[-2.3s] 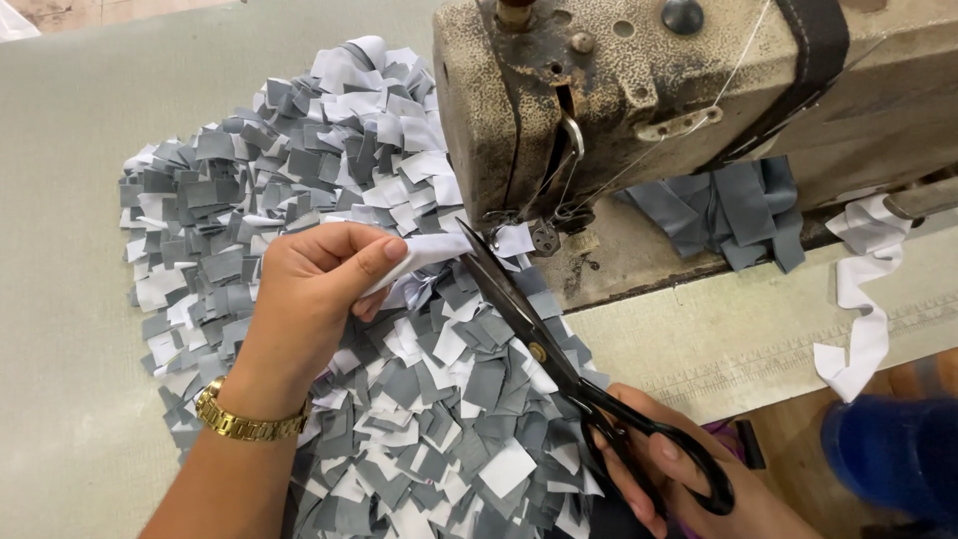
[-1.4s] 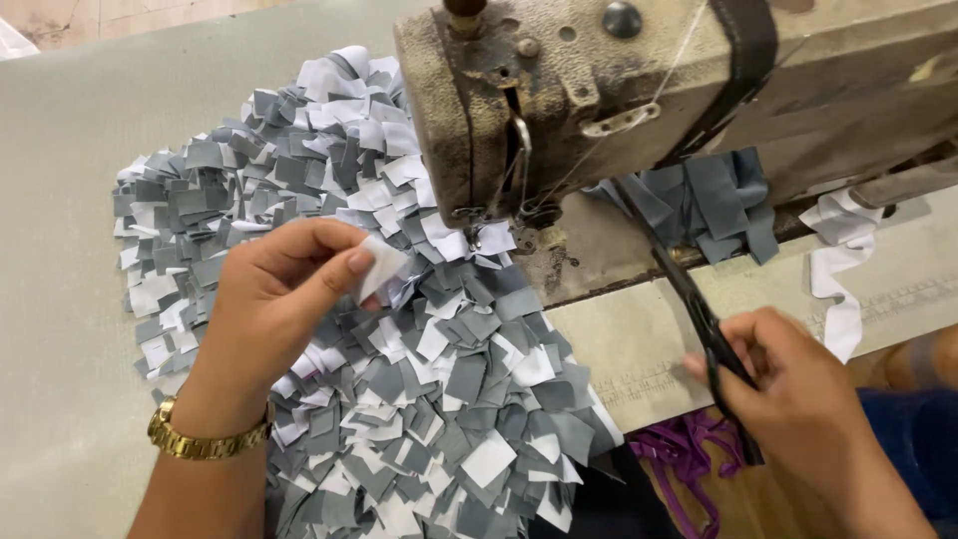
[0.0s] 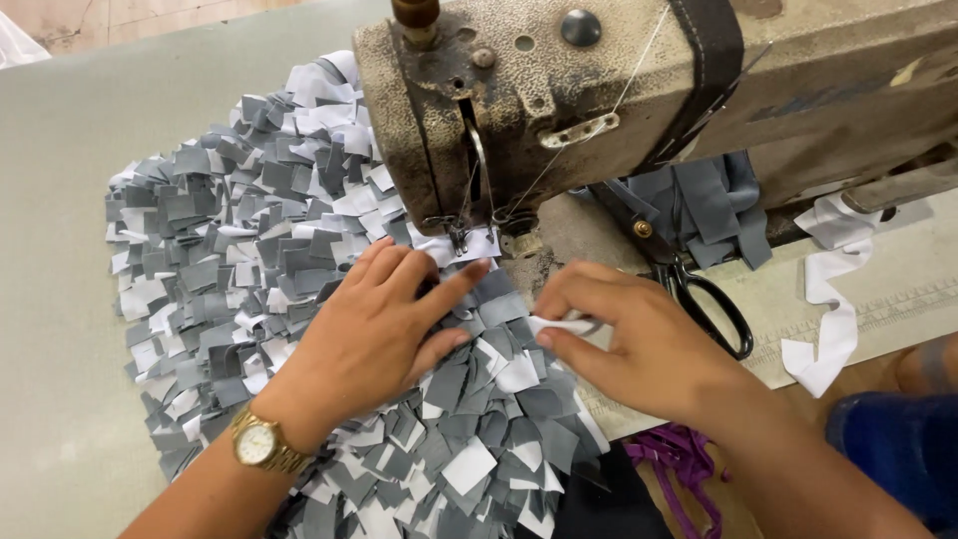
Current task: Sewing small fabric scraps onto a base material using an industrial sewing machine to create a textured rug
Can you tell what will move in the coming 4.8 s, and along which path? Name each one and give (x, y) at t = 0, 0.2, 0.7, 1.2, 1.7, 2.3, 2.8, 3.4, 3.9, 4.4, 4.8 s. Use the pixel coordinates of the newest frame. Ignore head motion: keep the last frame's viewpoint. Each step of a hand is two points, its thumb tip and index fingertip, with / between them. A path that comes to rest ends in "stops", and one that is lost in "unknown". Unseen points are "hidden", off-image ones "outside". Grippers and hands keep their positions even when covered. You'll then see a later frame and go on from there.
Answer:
short white fabric strip: (563, 325) (515, 354) (501, 375) (487, 396) (540, 357) (501, 406) (560, 375) (617, 312) (600, 303) (595, 339) (645, 302)
left hand: (470, 335)/(473, 269) (469, 333)/(447, 272) (465, 368)/(471, 300) (479, 372)/(499, 298) (483, 371)/(464, 315) (491, 358)/(483, 311) (484, 359)/(473, 318) (464, 322)/(447, 272) (485, 348)/(473, 297) (498, 312)/(515, 287) (482, 314)/(471, 320)
right hand: (546, 339)/(543, 342) (507, 358)/(521, 371) (478, 406)/(484, 405) (478, 448)/(476, 421) (535, 375)/(537, 374) (497, 417)/(498, 415) (555, 376)/(563, 386) (602, 319)/(603, 332) (589, 312)/(596, 298) (587, 348)/(586, 345) (616, 315)/(633, 310)

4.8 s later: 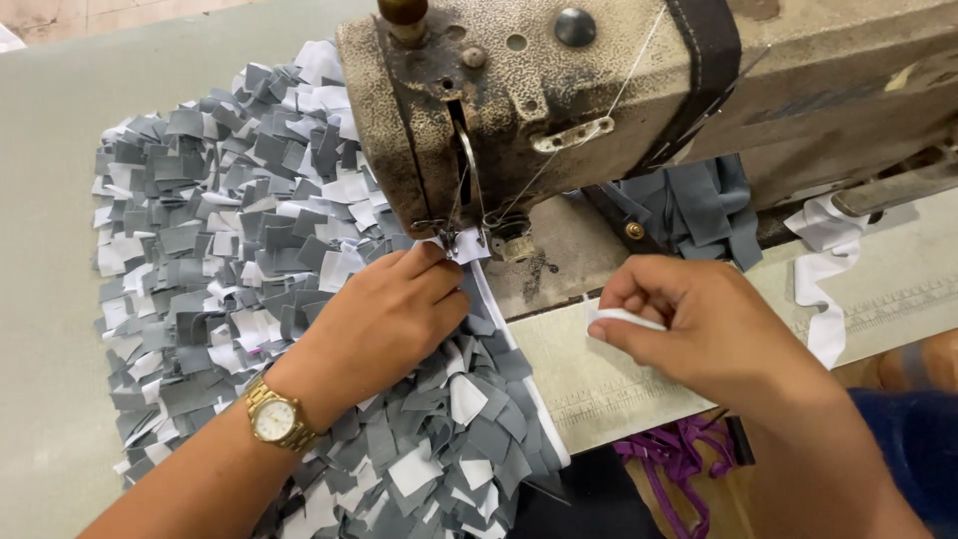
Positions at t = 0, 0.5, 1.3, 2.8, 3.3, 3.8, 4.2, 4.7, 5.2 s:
short white fabric strip: (621, 317) (447, 328) (464, 361) (557, 321) (551, 315) (586, 340) (586, 340) (552, 274) (439, 296)
left hand: (457, 312)/(446, 317) (426, 338)/(434, 312) (445, 288)/(448, 280) (421, 327)/(452, 296) (429, 352)/(440, 320) (433, 351)/(437, 294) (437, 355)/(440, 310) (431, 355)/(436, 308) (421, 352)/(433, 310)
right hand: (592, 328)/(611, 326) (471, 325)/(455, 317) (466, 358)/(463, 360) (445, 363)/(434, 304) (545, 340)/(549, 311) (469, 312)/(463, 296) (488, 346)/(463, 323) (566, 265)/(560, 261) (512, 333)/(458, 309)

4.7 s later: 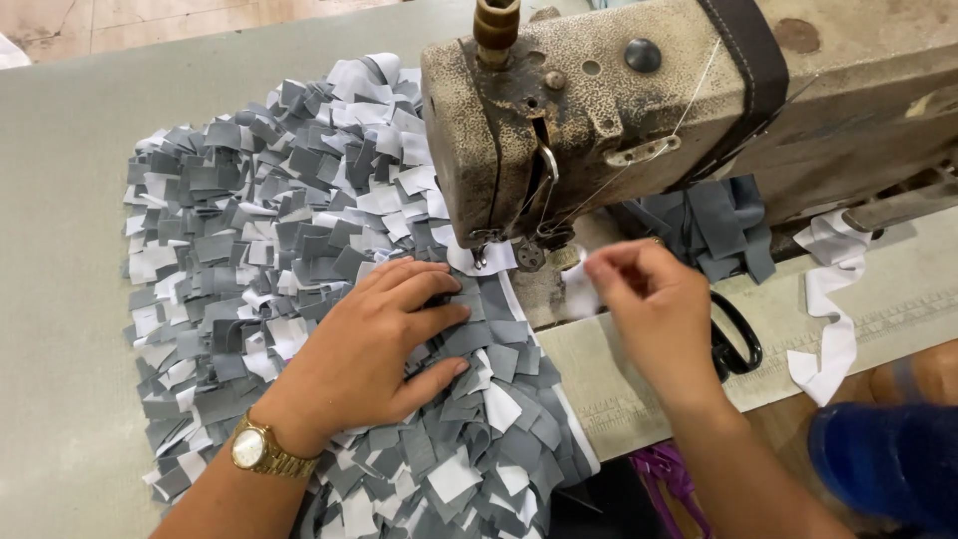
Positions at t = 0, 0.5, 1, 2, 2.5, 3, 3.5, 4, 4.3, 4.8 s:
short white fabric strip: (581, 284) (470, 305) (477, 306) (545, 324) (509, 310) (525, 293) (488, 307) (469, 298) (471, 288) (490, 294)
left hand: (465, 364)/(467, 318) (455, 360)/(465, 319) (457, 346)/(463, 303) (469, 342)/(461, 320) (471, 329)/(470, 280) (470, 315)/(463, 314) (452, 317)/(462, 284) (450, 320)/(464, 277) (449, 290)/(452, 296) (466, 330)/(470, 324)
right hand: (590, 276)/(583, 272) (536, 343)/(483, 319) (530, 347)/(470, 327) (531, 328)/(543, 320) (497, 312)/(491, 319) (520, 305)/(529, 277) (507, 302)/(501, 287) (484, 305)/(480, 297) (479, 296)/(488, 281) (484, 290)/(493, 276)

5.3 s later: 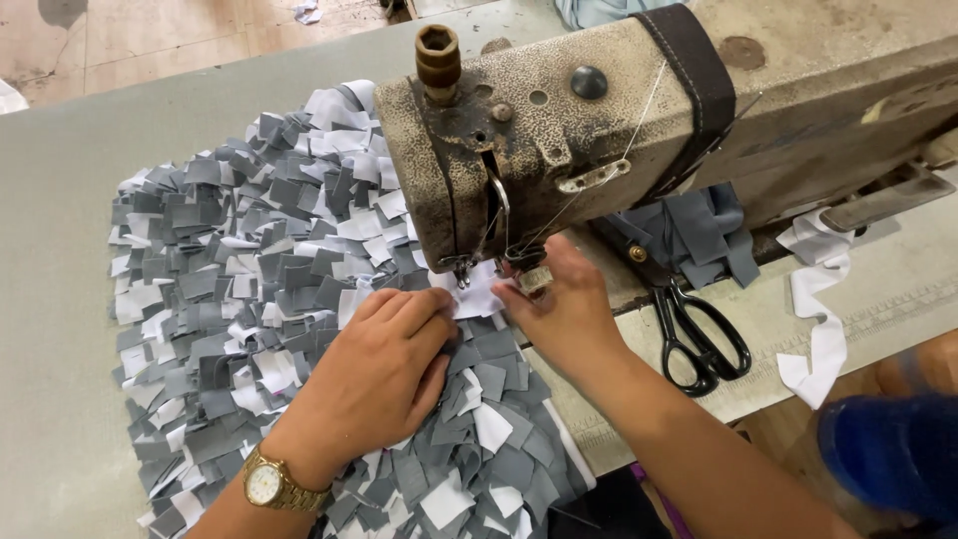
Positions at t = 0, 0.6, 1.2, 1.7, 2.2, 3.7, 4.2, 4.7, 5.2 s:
gray and white scrap rug: (323, 326) (323, 326) (332, 336) (327, 331) (326, 333) (353, 373) (347, 388) (341, 381) (338, 353)
long white fabric strip: (811, 299) (811, 299) (811, 299) (811, 299) (811, 299) (811, 299) (811, 299) (829, 338) outside
left hand: (448, 355)/(456, 330) (449, 359)/(464, 320) (449, 354)/(462, 322) (445, 353)/(461, 321) (441, 352)/(458, 320) (501, 423)/(515, 351) (473, 436)/(523, 336) (462, 432)/(426, 361) outside
right hand: (496, 288)/(531, 268) (500, 330)/(476, 306) stops

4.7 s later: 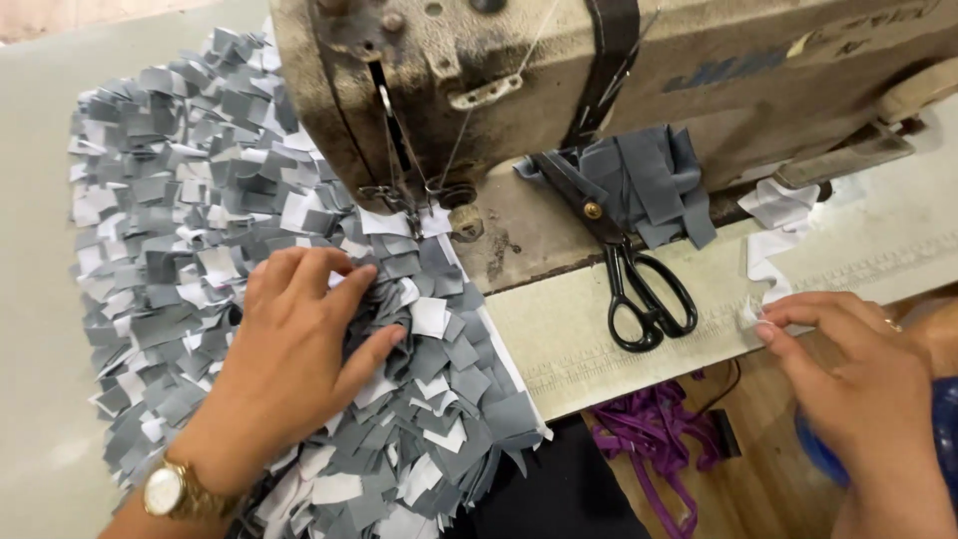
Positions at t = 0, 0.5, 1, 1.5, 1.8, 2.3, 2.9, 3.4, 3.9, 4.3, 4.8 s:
black scissors: (615, 244) (615, 244) (615, 244) (615, 244) (615, 244) (615, 244) (615, 244) (615, 244) (615, 244) (615, 244) (629, 269)
gray and white scrap rug: (292, 292) (297, 277) (297, 277) (297, 277) (297, 277) (297, 277) (297, 277) (293, 269) (291, 266) (289, 272) (279, 273)
long white fabric strip: (768, 266) (609, 453) (263, 339) (244, 258) (372, 254) (248, 267) (250, 268) (251, 267) (248, 265) (248, 265) (332, 259)
left hand: (397, 332)/(369, 270) outside/(525, 531) (245, 362)/(235, 408) (210, 268)/(168, 273) (327, 257)/(361, 260) (397, 288)/(421, 252) (385, 288)/(414, 241) (385, 287)/(411, 241) (388, 289)/(410, 238) (386, 289)/(408, 237) (354, 261)/(335, 254)
right hand: (766, 326)/(769, 328) (637, 429)/(611, 426) (539, 330)/(550, 309) (473, 248)/(488, 215) (452, 253)/(492, 241) (455, 247)/(464, 236) (469, 270)/(440, 235) (470, 270)/(434, 235) (473, 266)/(433, 231) (467, 267)/(437, 227) (638, 351)/(665, 302)

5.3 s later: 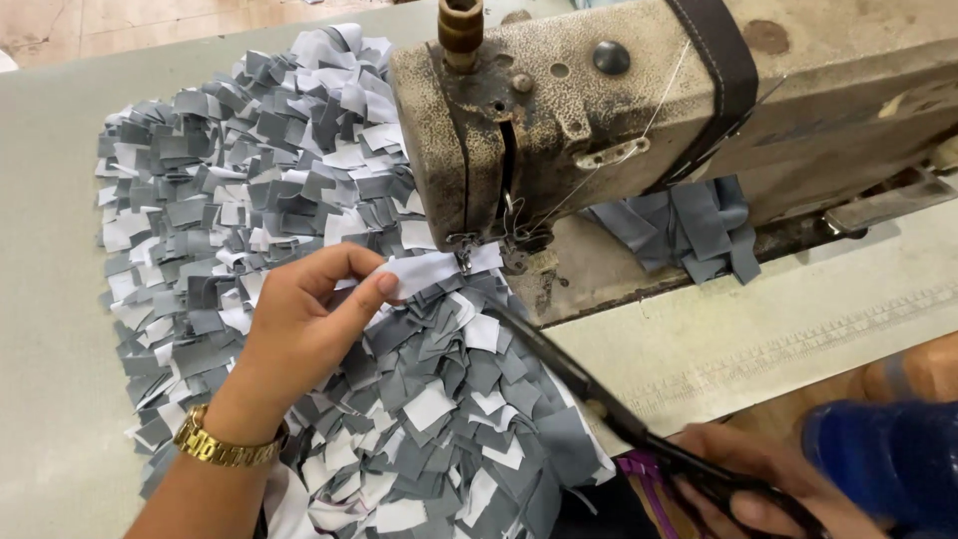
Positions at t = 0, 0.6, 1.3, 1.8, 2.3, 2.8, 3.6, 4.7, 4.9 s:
black scissors: (621, 424) (535, 388) (671, 319) (657, 262) (662, 256) stops
gray and white scrap rug: (332, 296) (332, 296) (340, 298) (352, 319) (345, 311) (340, 300) stops
long white fabric strip: (392, 279) (376, 299) (354, 328) (278, 334) (269, 334) (453, 348) (442, 334) (469, 336) (468, 294)
left hand: (393, 279)/(392, 296) (377, 293)/(369, 319) (360, 379)/(350, 407) (345, 386)/(338, 394) (349, 381)/(337, 399) (462, 330)/(456, 348) (428, 315)/(424, 335) (458, 330)/(458, 335) (454, 301)/(441, 303)
right hand: (732, 489)/(653, 472) (607, 433)/(566, 404) (668, 381)/(703, 394) (686, 329)/(695, 279) (464, 386)/(499, 288) (457, 425)/(444, 334) (482, 345)/(473, 331) (491, 329)/(487, 327) (512, 273)/(519, 274)

